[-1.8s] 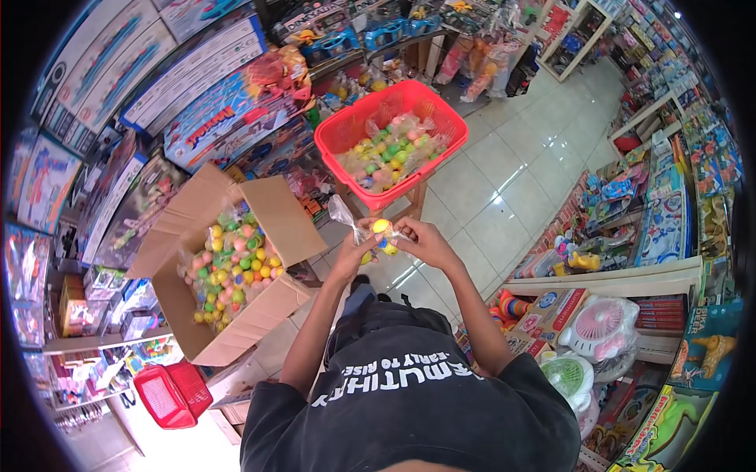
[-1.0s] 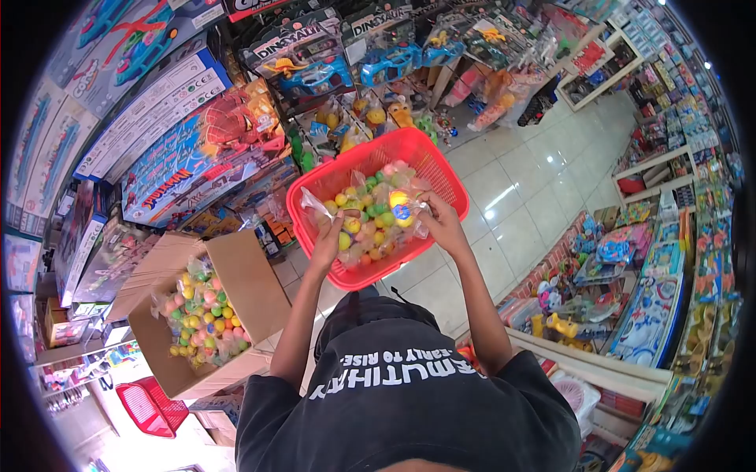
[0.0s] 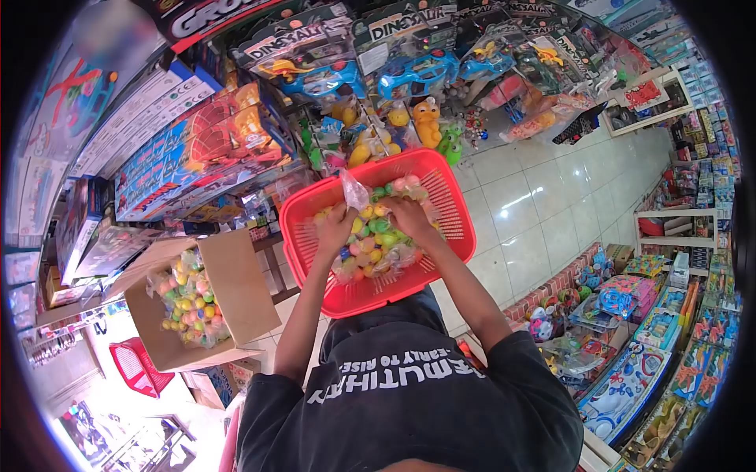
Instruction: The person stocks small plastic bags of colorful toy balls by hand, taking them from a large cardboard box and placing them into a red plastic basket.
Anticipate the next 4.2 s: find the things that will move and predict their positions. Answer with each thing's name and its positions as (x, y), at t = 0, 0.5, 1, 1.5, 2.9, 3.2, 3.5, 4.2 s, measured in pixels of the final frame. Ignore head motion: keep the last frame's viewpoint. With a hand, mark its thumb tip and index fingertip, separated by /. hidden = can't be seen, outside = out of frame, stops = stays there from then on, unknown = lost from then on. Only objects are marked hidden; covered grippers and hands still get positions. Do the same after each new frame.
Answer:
clear bag of yellow balls: (357, 204) (390, 193) (390, 198) (393, 198) hidden hidden hidden hidden
left hand: (354, 211)/(351, 210) (382, 191)/(382, 183) (379, 204)/(382, 186) (382, 205)/(382, 186) (366, 294)/(375, 289) (388, 332)/(390, 334) (367, 330)/(364, 327) (323, 351)/(323, 350)
right hand: (392, 216)/(387, 205) (392, 237)/(382, 211) (395, 237)/(390, 211) (397, 234)/(393, 216) (416, 281)/(412, 278) (419, 317)/(417, 319) (403, 312)/(401, 310) (383, 326)/(386, 325)

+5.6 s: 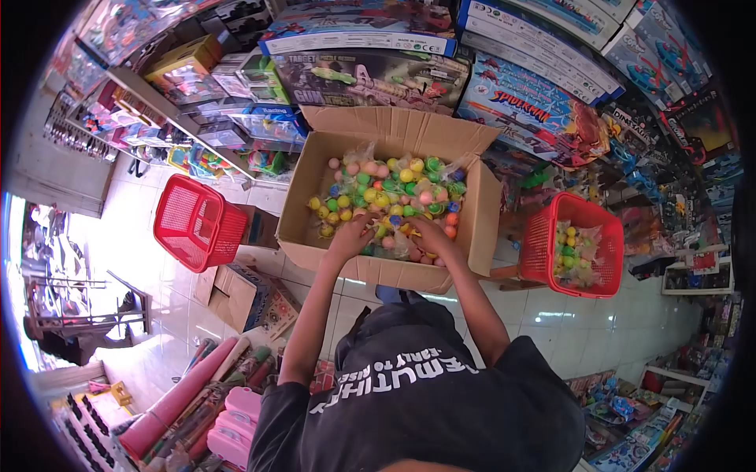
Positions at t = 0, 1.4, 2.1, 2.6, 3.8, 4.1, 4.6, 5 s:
clear bag of yellow balls: hidden hidden (333, 206) (332, 205) (484, 278) (519, 306) (549, 308) (580, 265)
clear bag with orange striped ball: hidden hidden hidden (368, 227) (504, 306) (537, 329) (573, 334) (606, 292)
left hand: (375, 231)/(377, 217) (373, 214)/(367, 201) (340, 205)/(335, 200) (339, 204)/(345, 204) (498, 294)/(503, 288) (531, 318)/(531, 318) (557, 310)/(556, 308) (588, 269)/(584, 270)
right hand: (414, 236)/(405, 220) (375, 206)/(378, 195) (369, 242)/(363, 241) (378, 227)/(377, 216) (507, 317)/(514, 301) (535, 342)/(541, 330) (568, 344)/(572, 335) (603, 302)/(605, 297)

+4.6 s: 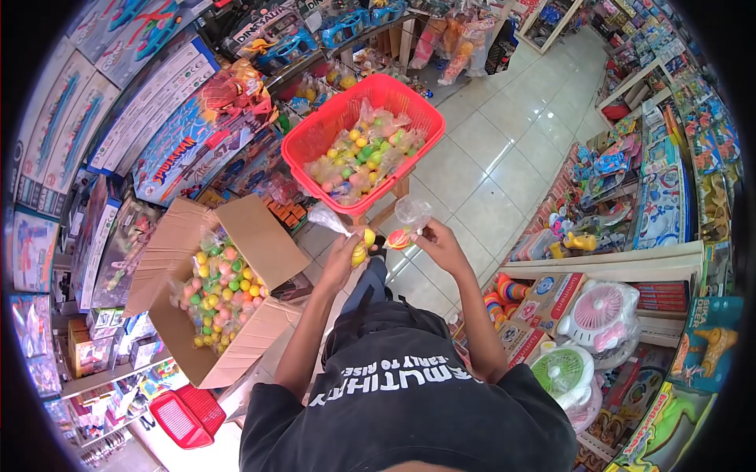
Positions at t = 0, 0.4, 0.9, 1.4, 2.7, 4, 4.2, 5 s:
clear bag of yellow balls: (352, 241) (345, 170) (331, 150) (348, 155) (365, 170) hidden hidden hidden
clear bag with orange striped ball: (404, 229) (395, 154) (366, 175) (371, 189) (374, 187) (365, 174) hidden hidden
left hand: (359, 233)/(364, 229) (353, 163)/(359, 165) (335, 142)/(341, 145) (359, 151)/(357, 151) (374, 180)/(372, 165) (357, 160)/(355, 152) (360, 183)/(369, 184) (377, 305)/(373, 306)
right hand: (413, 240)/(411, 227) (407, 163)/(407, 154) (379, 169)/(373, 166) (386, 193)/(388, 195) (383, 188)/(377, 179) (390, 162)/(384, 160) (405, 160)/(402, 162) (431, 269)/(433, 271)

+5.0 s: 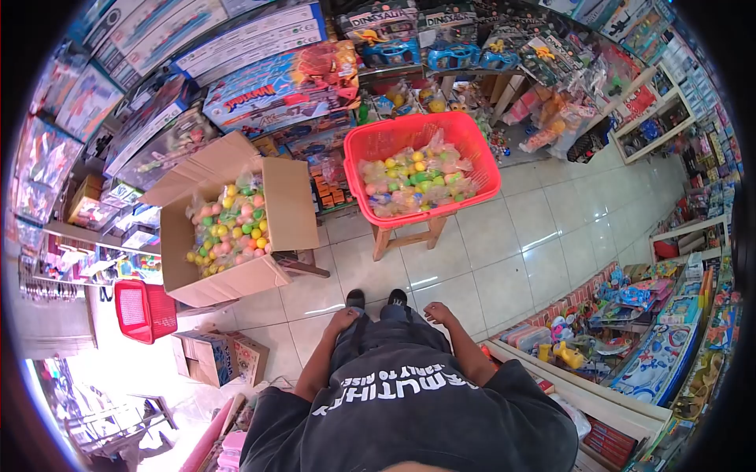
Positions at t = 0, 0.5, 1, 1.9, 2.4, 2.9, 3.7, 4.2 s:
left hand: (358, 313)/(355, 312) (312, 328)/(313, 328) (258, 338)/(260, 335) (214, 260)/(214, 244) (217, 262)/(219, 248) (204, 254)/(204, 238) (186, 250)/(187, 246) (178, 253)/(182, 255)
right hand: (422, 309)/(423, 311) (373, 308)/(376, 308) (286, 318)/(290, 318) (227, 266)/(231, 255) (225, 264)/(229, 260) (213, 246)/(216, 249) (199, 234)/(199, 241) (216, 266)/(218, 262)

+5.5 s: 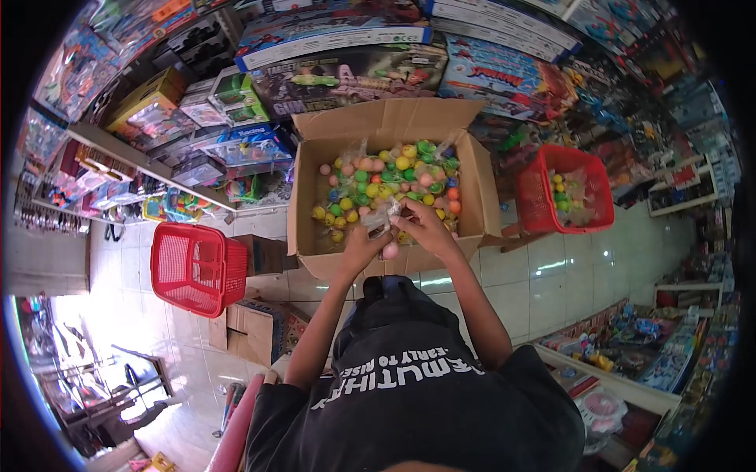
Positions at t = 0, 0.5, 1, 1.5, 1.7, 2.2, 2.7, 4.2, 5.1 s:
clear bag with pink ball: (383, 237) (429, 247) (509, 248) (569, 264) (575, 264) (594, 234) (576, 188) (554, 179) (550, 195)
clear bag with yellow patterned ball: (400, 228) (452, 240) (535, 247) (584, 264) (590, 267) (607, 236) (591, 193) (550, 205) (559, 210)
left hand: (392, 233)/(388, 224) (441, 243)/(437, 233) (521, 244)/(518, 239) (578, 261)/(573, 259) (582, 262)/(578, 262) (601, 232)/(599, 227) (578, 183)/(577, 185) (558, 173)/(558, 175) (553, 201)/(550, 195)
right hand: (395, 220)/(396, 217) (457, 230)/(461, 224) (542, 242)/(550, 225) (584, 274)/(578, 257) (592, 265)/(588, 256) (611, 232)/(607, 224) (593, 194)/(590, 191) (557, 205)/(549, 200) (565, 216)/(558, 203)

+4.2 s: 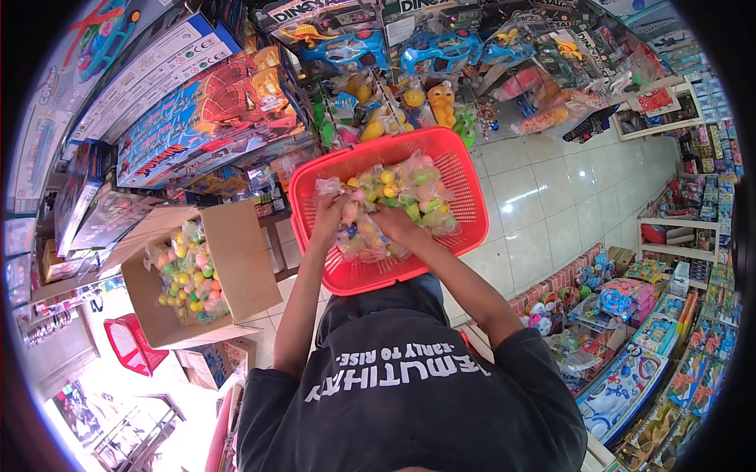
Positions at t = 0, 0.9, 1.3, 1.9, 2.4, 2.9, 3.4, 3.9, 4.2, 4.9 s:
clear bag with pink ball: (343, 204) (369, 210) (369, 211) (371, 212) (372, 214) (377, 213) hidden hidden hidden hidden
left hand: (347, 193)/(355, 192) (372, 220)/(372, 208) (361, 231)/(365, 202) (364, 229)/(361, 201) (367, 231)/(365, 197) (367, 233)/(369, 201) (369, 247)/(373, 225) (353, 321)/(357, 314) (332, 333)/(332, 330) (264, 361)/(268, 358)
right hand: (380, 224)/(370, 218) (391, 241)/(377, 223) (390, 249)/(383, 226) (389, 244)/(384, 222) (386, 233)/(380, 213) (391, 240)/(384, 220) (410, 250)/(409, 231) (401, 309)/(402, 310) (383, 312)/(382, 312) (289, 337)/(293, 333)

